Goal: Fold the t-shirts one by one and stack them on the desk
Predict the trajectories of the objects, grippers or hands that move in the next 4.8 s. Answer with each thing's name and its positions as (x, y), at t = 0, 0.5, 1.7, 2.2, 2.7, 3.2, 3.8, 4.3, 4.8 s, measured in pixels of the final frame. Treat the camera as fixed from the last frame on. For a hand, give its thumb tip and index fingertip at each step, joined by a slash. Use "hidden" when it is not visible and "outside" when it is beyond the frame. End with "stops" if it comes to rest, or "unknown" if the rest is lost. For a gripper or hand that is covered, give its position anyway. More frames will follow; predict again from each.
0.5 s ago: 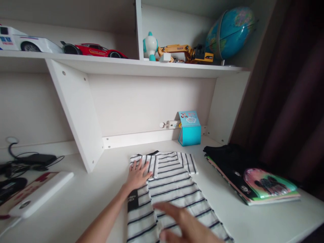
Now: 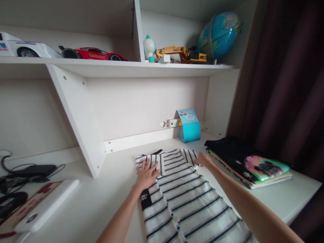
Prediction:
white t-shirt with black stripes: (180, 196) (176, 199) (165, 195) (164, 187) (162, 187) (164, 189) (163, 187) (162, 187) (167, 199)
left hand: (159, 171)/(158, 163) (149, 163)/(147, 155) (147, 169)/(147, 163) (161, 172)/(157, 165) (163, 172)/(158, 164) (163, 171)/(158, 164) (163, 171)/(158, 163) (163, 172)/(155, 162) (149, 167)/(144, 161)
right hand: (194, 155)/(196, 155) (176, 148)/(176, 147) (198, 224)/(188, 219) (167, 151)/(167, 151) (166, 149)/(167, 151) (166, 150)/(164, 149) (164, 151)/(164, 148) (164, 149)/(160, 148) (158, 156)/(159, 150)

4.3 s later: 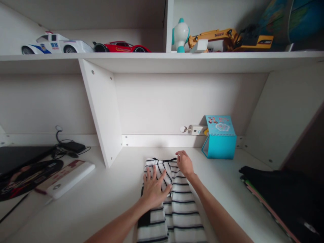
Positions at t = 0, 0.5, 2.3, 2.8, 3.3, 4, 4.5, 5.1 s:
white t-shirt with black stripes: (168, 201) (171, 217) (171, 217) (170, 231) outside (173, 217) (183, 183) (174, 227)
left hand: (172, 187)/(165, 171) (158, 174)/(154, 165) outside outside outside (151, 195)/(152, 187) (142, 190)/(151, 181) outside
right hand: (179, 159)/(175, 156) (170, 165)/(173, 157) outside outside outside (190, 194)/(191, 190) outside/(237, 238) outside/(198, 232)

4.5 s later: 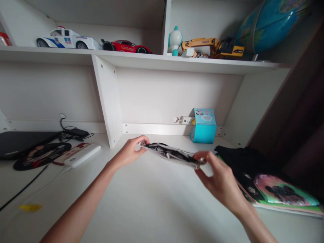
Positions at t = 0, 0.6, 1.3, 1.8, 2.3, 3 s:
white t-shirt with black stripes: (171, 154) (164, 183) (171, 186) (185, 173) (185, 173) (207, 163)
left hand: (144, 150)/(150, 146) (177, 236)/(181, 218) (168, 205)/(167, 179) (174, 181)/(174, 166) (184, 166)/(178, 155) (200, 164)/(197, 150)
right hand: (196, 168)/(194, 161) (188, 189)/(179, 180) (179, 197)/(179, 180) (290, 206)/(278, 201) (230, 178)/(228, 181) (229, 158)/(224, 154)

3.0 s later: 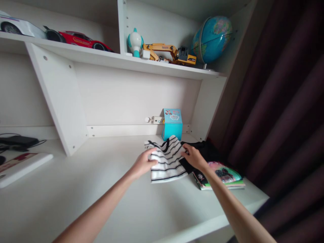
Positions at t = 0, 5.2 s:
white t-shirt with black stripes: (167, 161) outside
stack of folded colorful t-shirts: (215, 167) (34, 178)
left hand: (157, 162)/(158, 150) (10, 214)/outside
right hand: (184, 153)/(182, 150) (62, 150)/(53, 149)

